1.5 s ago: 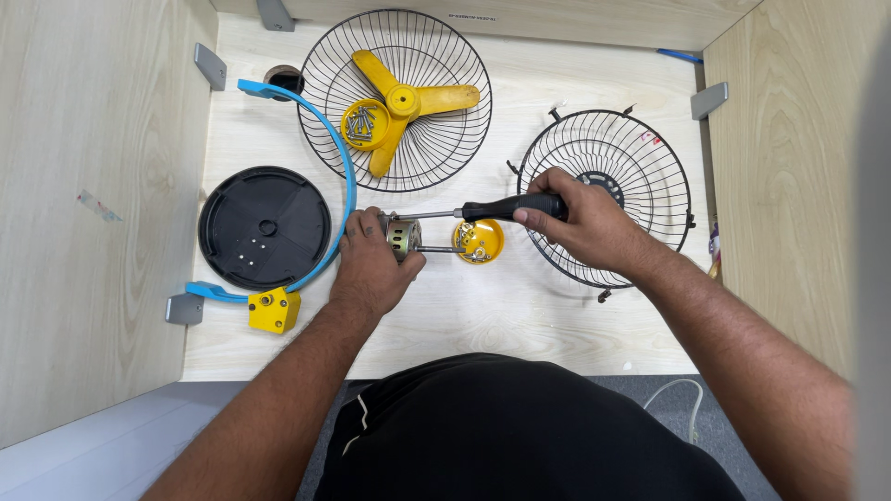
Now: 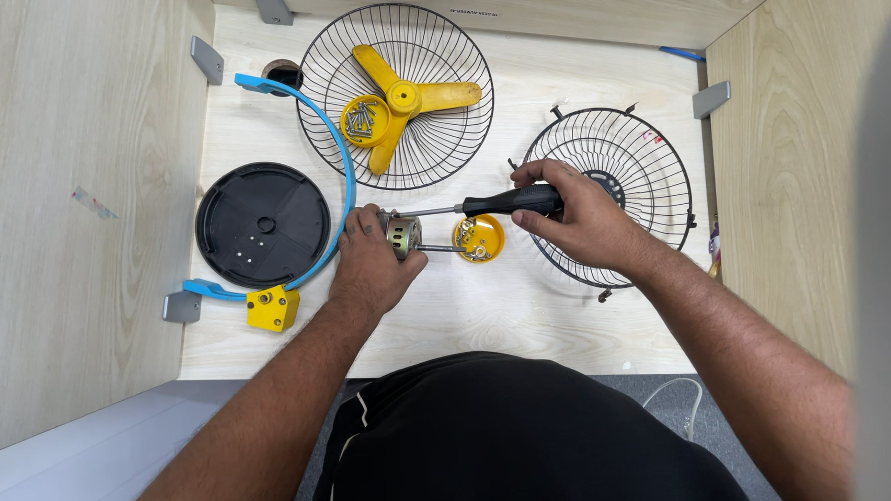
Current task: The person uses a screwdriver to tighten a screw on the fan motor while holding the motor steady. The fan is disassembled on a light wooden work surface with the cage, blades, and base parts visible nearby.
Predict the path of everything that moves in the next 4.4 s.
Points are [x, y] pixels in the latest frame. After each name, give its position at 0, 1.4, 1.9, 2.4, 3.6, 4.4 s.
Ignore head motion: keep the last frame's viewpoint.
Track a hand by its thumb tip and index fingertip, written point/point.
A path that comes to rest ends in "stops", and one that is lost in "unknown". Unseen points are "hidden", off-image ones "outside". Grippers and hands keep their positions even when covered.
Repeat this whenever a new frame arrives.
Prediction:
black-handled screwdriver: [494, 205] [498, 211] [498, 209] [498, 209] [502, 211] [500, 221]
right hand: [515, 213]/[517, 181] [523, 219]/[525, 198] [522, 216]/[525, 190] [521, 216]/[525, 196] [538, 204]/[533, 198] [534, 227]/[533, 203]

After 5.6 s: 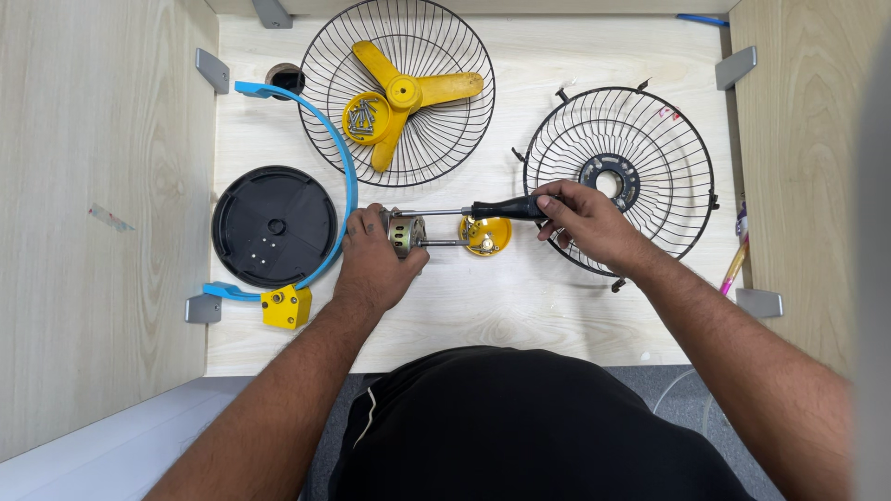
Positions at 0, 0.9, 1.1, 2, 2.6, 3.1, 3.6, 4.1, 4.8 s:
right hand: [541, 199]/[533, 199] [533, 214]/[534, 189] [532, 217]/[533, 191] [538, 206]/[534, 194] [537, 207]/[535, 187] [536, 200]/[532, 200] [539, 197]/[538, 214] stops

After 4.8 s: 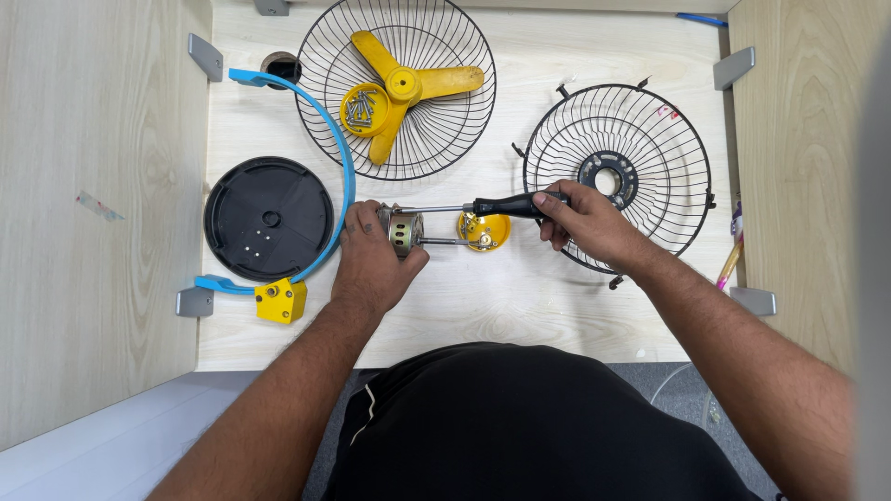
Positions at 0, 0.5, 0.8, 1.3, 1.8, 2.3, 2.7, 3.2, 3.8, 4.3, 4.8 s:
right hand: [539, 194]/[539, 213] [536, 203]/[536, 195] [537, 199]/[538, 206] [544, 197]/[546, 215] [554, 194]/[543, 197] [577, 194]/[541, 173] [565, 184]/[535, 187] [566, 188]/[535, 211] [557, 197]/[534, 204] [545, 201]/[531, 191] [542, 200]/[529, 191]

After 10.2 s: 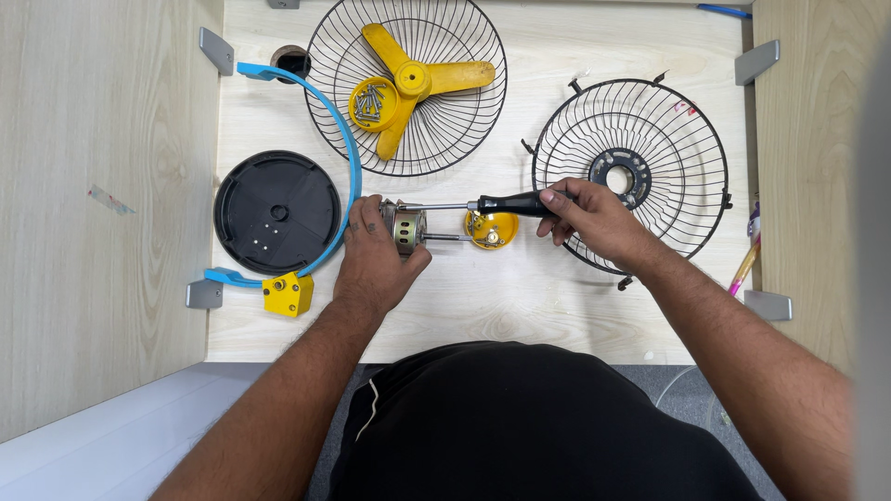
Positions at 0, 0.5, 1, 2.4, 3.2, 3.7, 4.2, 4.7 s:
black-handled screwdriver: [507, 203] [506, 202] [506, 204] [506, 202] [506, 199] [505, 195] [502, 189] [503, 184]
right hand: [546, 190]/[541, 206] [535, 210]/[538, 191] [533, 214]/[539, 198] [543, 198]/[546, 204] [538, 212]/[541, 184] [541, 180]/[541, 180] [529, 185]/[542, 179] [535, 194]/[538, 164]

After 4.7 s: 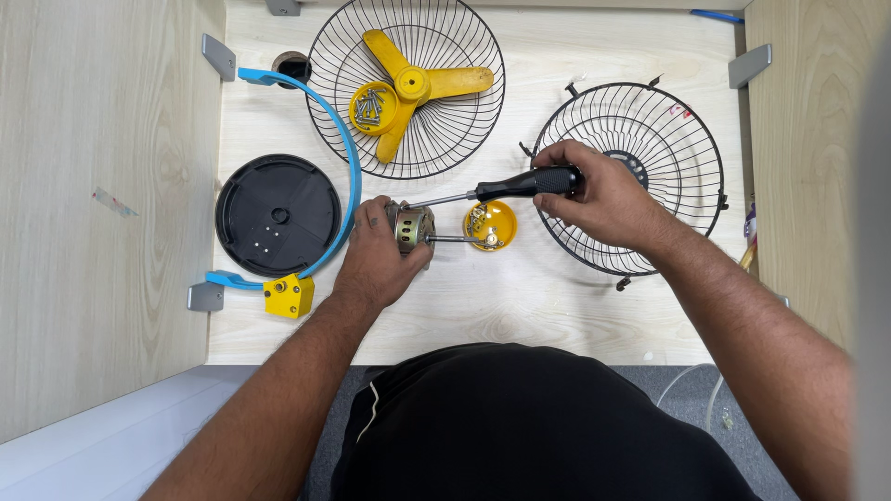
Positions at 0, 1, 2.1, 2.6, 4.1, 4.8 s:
right hand: [540, 196]/[542, 166] [530, 200]/[538, 193] [531, 217]/[541, 194] [533, 218]/[540, 186] [531, 212]/[543, 199] [530, 215]/[543, 194]

